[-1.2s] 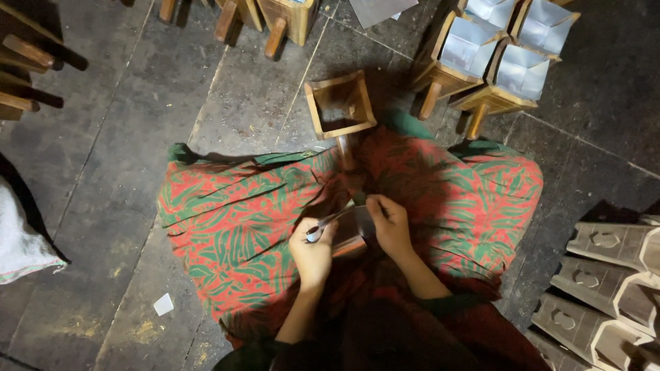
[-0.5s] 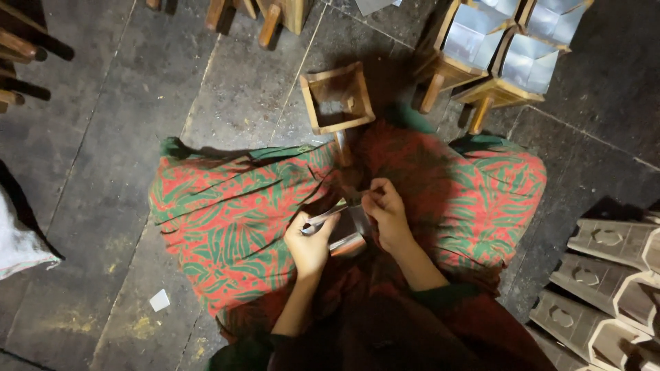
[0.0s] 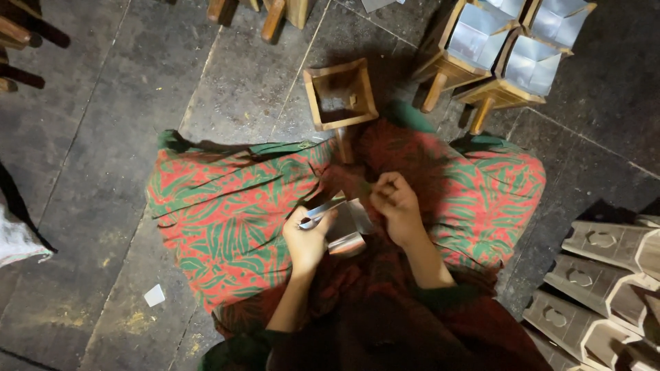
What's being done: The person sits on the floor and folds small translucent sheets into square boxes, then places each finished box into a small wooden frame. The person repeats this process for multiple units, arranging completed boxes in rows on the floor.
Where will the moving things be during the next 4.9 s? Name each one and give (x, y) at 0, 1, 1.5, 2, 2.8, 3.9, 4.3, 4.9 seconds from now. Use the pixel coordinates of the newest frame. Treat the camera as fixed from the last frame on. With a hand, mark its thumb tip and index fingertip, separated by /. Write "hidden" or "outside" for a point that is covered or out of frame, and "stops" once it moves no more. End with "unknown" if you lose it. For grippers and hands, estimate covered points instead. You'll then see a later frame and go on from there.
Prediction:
shiny folded sheet: (345, 224) (344, 222) (345, 224) (345, 227) (344, 226) (348, 245) (349, 242) (348, 236)
left hand: (331, 210)/(318, 220) (336, 211)/(322, 219) (338, 209)/(325, 216) (333, 211)/(323, 217) (341, 211)/(325, 216) (337, 222)/(332, 211) (338, 224)/(326, 214) (335, 217)/(322, 211)
right hand: (372, 193)/(380, 186) (366, 188)/(372, 187) (366, 191)/(373, 191) (365, 197)/(369, 190) (370, 197)/(377, 194) (350, 221)/(352, 208) (346, 221)/(354, 204) (354, 212)/(360, 201)

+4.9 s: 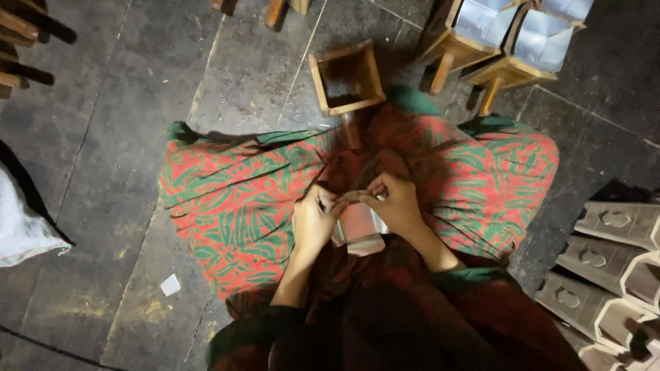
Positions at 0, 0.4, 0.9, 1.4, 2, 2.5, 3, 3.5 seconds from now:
right hand: (364, 199)/(370, 188) (350, 196)/(370, 192) (366, 192)/(372, 187) (369, 199)/(372, 191) (346, 204)/(367, 190) (348, 197)/(366, 188) (342, 195)/(364, 189) (363, 191)/(371, 185)

